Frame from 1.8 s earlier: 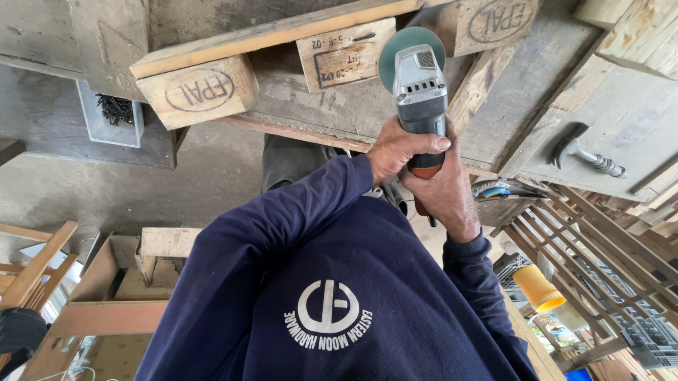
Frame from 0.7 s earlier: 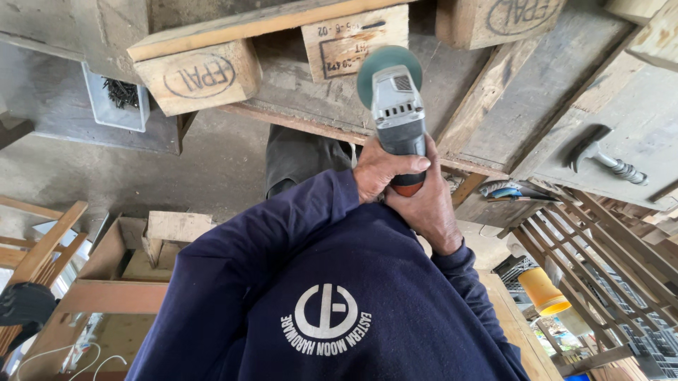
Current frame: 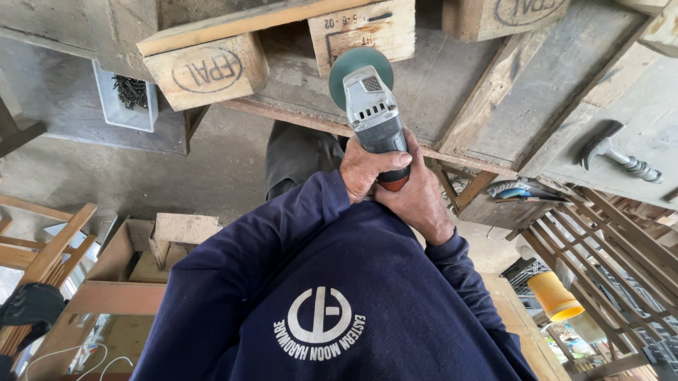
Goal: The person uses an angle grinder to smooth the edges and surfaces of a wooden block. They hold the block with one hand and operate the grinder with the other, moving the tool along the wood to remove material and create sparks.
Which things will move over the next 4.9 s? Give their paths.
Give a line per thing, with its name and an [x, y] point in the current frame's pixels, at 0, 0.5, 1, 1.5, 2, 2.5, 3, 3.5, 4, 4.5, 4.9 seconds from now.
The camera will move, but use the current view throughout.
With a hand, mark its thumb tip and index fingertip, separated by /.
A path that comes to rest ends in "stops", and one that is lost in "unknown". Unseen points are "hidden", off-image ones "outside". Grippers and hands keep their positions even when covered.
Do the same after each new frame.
angle grinder with green disc: [376, 120] [420, 112] [401, 113] [385, 104] [385, 96] [368, 97] [374, 84] [401, 81] [396, 76] [396, 75] [378, 78]
left hand: [404, 158]/[403, 134] [443, 158]/[443, 134] [427, 157]/[427, 134] [414, 149]/[414, 131] [413, 146]/[415, 130] [400, 134]/[401, 117] [403, 128]/[404, 108] [427, 123]/[429, 102] [427, 122]/[429, 101] [424, 120]/[426, 99] [404, 120]/[408, 100]
right hand: [375, 187]/[409, 125] [402, 179]/[450, 127] [387, 183]/[439, 126] [374, 184]/[418, 119] [371, 182]/[416, 118] [368, 178]/[409, 108] [367, 169]/[410, 99] [385, 159]/[432, 87] [386, 158]/[435, 88] [379, 156]/[431, 83] [372, 157]/[415, 81]

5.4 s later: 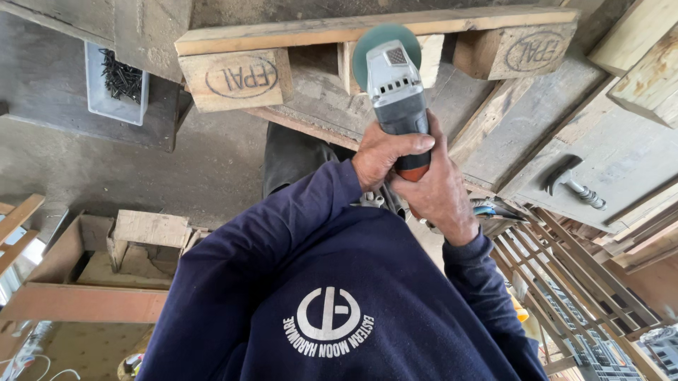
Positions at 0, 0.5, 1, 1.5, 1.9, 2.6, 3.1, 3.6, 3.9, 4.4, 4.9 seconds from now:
angle grinder with green disc: [399, 102] [392, 117] [379, 113] [383, 118] [387, 112] [405, 124] [404, 124] [381, 121] [377, 127] [376, 136] [397, 134]
left hand: [435, 143]/[436, 124] [426, 152]/[424, 133] [413, 152]/[411, 134] [418, 155]/[416, 140] [418, 157]/[415, 141] [437, 165]/[433, 148] [438, 166]/[433, 148] [417, 156]/[413, 138] [412, 163]/[406, 143] [411, 170]/[407, 152] [428, 173]/[426, 150]
right hand: [393, 176]/[440, 113] [391, 190]/[426, 119] [382, 193]/[413, 125] [384, 197]/[411, 128] [389, 196]/[418, 132] [401, 203]/[433, 138] [399, 204]/[430, 138] [387, 199]/[413, 125] [385, 204]/[408, 133] [380, 210]/[405, 141] [394, 203]/[427, 141]

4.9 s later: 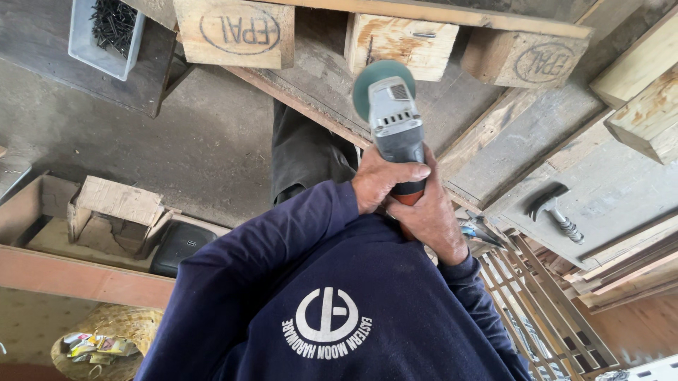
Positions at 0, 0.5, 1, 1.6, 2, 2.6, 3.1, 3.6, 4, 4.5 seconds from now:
angle grinder with green disc: [397, 129] [400, 121] [414, 117] [402, 113] [421, 109] [418, 103] [452, 105] [386, 131] [437, 121] [443, 103]
left hand: [424, 170]/[424, 149] [428, 167]/[431, 147] [436, 163]/[439, 145] [426, 157]/[427, 135] [439, 155]/[440, 134] [439, 149]/[444, 131] [465, 152]/[468, 132] [409, 173]/[411, 152] [452, 168]/[455, 150] [462, 149]/[465, 134]
right hand: [385, 200]/[426, 142] [386, 192]/[432, 135] [390, 188]/[444, 133] [383, 183]/[434, 124] [394, 178]/[447, 124] [394, 173]/[447, 117] [414, 171]/[470, 123] [375, 197]/[419, 143] [407, 185]/[462, 138] [416, 172]/[469, 120]

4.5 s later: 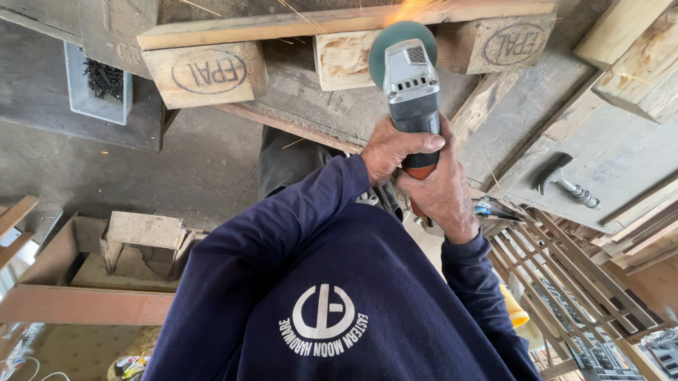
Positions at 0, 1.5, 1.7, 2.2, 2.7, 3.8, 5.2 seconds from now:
angle grinder with green disc: [413, 99] [429, 98] [437, 98] [404, 106] [407, 114] [400, 106] [462, 84]
left hand: [438, 144]/[441, 127] [450, 142]/[451, 124] [457, 144]/[460, 127] [430, 148]/[429, 125] [438, 154]/[436, 134] [426, 156]/[423, 142] [477, 131]/[471, 116]
right hand: [398, 172]/[444, 112] [406, 169]/[457, 110] [411, 168]/[464, 110] [391, 176]/[437, 115] [394, 188]/[432, 124] [379, 186]/[413, 135] [433, 162]/[489, 103]

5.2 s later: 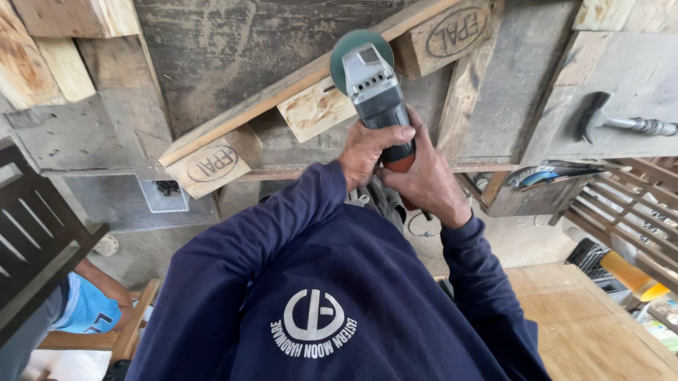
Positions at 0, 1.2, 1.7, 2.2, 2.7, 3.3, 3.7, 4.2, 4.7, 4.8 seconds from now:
angle grinder with green disc: [378, 99] [463, 66] [479, 76] [488, 77] [495, 77] [503, 68] [507, 62] [486, 73] [487, 79] [488, 66]
left hand: [408, 132]/[406, 119] [495, 101]/[491, 87] [509, 108]/[501, 100] [518, 109]/[509, 104] [526, 107]/[518, 100] [537, 100]/[526, 92] [539, 101]/[529, 95] [522, 103]/[510, 94] stops
right hand: [381, 173]/[413, 104] [458, 137]/[493, 78] [469, 150]/[505, 91] [482, 153]/[512, 98] [499, 138]/[526, 88] [508, 135]/[529, 88] [510, 135]/[534, 87] [496, 141]/[520, 83] [492, 142]/[514, 90] [494, 142]/[509, 96]

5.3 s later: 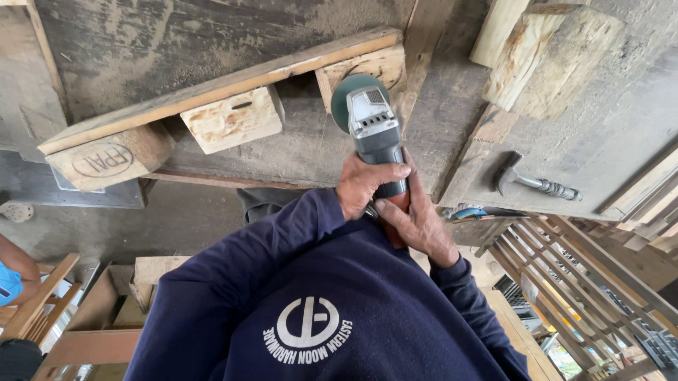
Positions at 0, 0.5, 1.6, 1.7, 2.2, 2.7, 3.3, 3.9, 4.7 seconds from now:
angle grinder with green disc: [377, 138] [374, 125] [378, 131] [385, 115] [384, 133] [398, 123] [398, 123] [382, 136] [346, 142]
left hand: [407, 162]/[403, 146] [401, 166]/[399, 151] [406, 163]/[405, 150] [407, 165]/[405, 151] [412, 162]/[409, 147] [417, 169]/[414, 157] [417, 167]/[413, 156] [404, 170]/[400, 154] [366, 177]/[367, 161]
right hand: [379, 195]/[404, 139] [375, 197]/[401, 142] [377, 195]/[408, 141] [380, 194]/[411, 142] [381, 192]/[413, 142] [387, 195]/[417, 149] [386, 194]/[417, 148] [371, 197]/[402, 150] [332, 205]/[371, 151]

